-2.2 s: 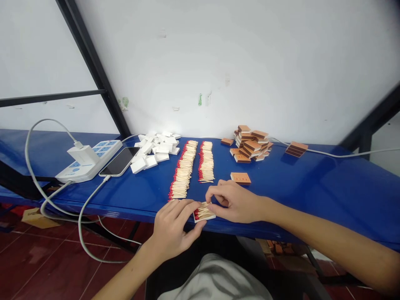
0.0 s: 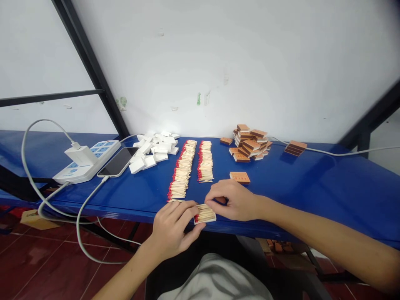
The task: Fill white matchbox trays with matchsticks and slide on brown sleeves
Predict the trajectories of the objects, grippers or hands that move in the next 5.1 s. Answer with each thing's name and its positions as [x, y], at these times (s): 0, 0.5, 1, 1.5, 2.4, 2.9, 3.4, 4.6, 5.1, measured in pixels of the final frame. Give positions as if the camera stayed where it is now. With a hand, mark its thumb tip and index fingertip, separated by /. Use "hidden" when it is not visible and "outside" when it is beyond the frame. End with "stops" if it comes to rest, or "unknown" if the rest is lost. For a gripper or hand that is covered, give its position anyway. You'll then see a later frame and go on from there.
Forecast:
right hand: [209, 202]/[209, 209] [214, 185]/[207, 184] [213, 185]/[208, 185] [212, 186]/[206, 186] [211, 185]/[206, 183] [211, 187]/[204, 182] [211, 187]/[204, 186] [212, 188]/[211, 190] [210, 183]/[209, 188]

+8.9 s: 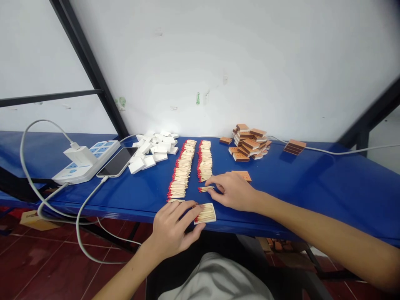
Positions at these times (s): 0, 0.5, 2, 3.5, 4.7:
left hand: [200, 220]/[202, 209] [201, 220]/[203, 209] [200, 219]/[201, 198] [200, 220]/[199, 210] [201, 219]/[200, 207]
right hand: [210, 190]/[206, 189] [209, 190]/[206, 192] [212, 199]/[211, 200] [212, 192]/[212, 194] [213, 192]/[206, 185]

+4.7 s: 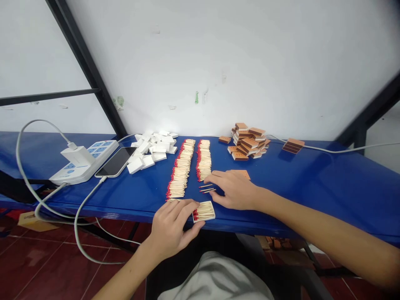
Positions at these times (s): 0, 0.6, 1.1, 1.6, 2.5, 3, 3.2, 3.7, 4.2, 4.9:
brown matchbox sleeve: [241, 174] [241, 174] [241, 174] [241, 174] [233, 195] [227, 209] [219, 208] [217, 206] [211, 208] [209, 211]
small bunch of red-tipped matchsticks: [207, 188] [212, 193] [207, 193] [203, 208] hidden hidden hidden hidden hidden hidden
left hand: [200, 218]/[199, 206] [200, 218]/[199, 207] [200, 218]/[198, 205] [200, 219]/[199, 207] [200, 220]/[199, 211] [200, 221]/[199, 209] [199, 221]/[201, 211] [198, 221]/[201, 209] [189, 216]/[200, 201] [193, 215]/[201, 203]
right hand: [212, 191]/[205, 185] [217, 195]/[219, 195] [210, 194]/[211, 196] [208, 213]/[207, 211] [222, 180]/[216, 176] [229, 219]/[225, 208] [218, 219]/[218, 207] [219, 218]/[211, 206] [212, 220]/[203, 206] [210, 225]/[200, 209]

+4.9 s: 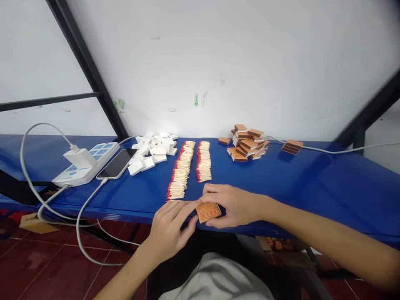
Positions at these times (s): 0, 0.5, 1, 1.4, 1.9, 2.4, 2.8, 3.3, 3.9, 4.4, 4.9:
brown matchbox sleeve: [209, 212] [212, 208] [309, 132] [297, 139] stops
empty white matchbox tray: [136, 167] [136, 167] [136, 167] [136, 167] [136, 167] [140, 160] [136, 161] [167, 199] [208, 214] stops
brown matchbox sleeve: [249, 144] [249, 144] [249, 144] [249, 144] [249, 144] [249, 144] [249, 144] [249, 137] [235, 176] hidden hidden
left hand: [193, 216]/[201, 204] [185, 213]/[190, 198] [149, 173]/[146, 163] [152, 178]/[150, 168] [152, 176]/[148, 163] [151, 177]/[147, 164] [140, 174]/[143, 164] [166, 202]/[169, 194] [205, 225]/[203, 206] [184, 221]/[168, 240] [187, 231]/[175, 252]
right hand: [210, 226]/[200, 210] [214, 221]/[202, 206] [303, 132]/[304, 131] [291, 142]/[291, 139] [291, 143]/[295, 133] [271, 137]/[269, 131] [255, 131]/[254, 124] [249, 142]/[246, 134] [219, 179]/[228, 178] [209, 184]/[209, 185] [210, 186]/[208, 187]

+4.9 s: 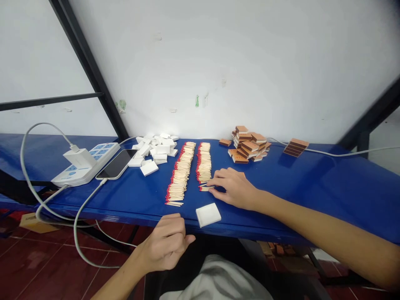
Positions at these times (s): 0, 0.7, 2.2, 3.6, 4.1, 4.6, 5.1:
left hand: [185, 234]/[173, 256] [195, 225]/[196, 229] [199, 224]/[201, 209] [198, 227]/[201, 211] stops

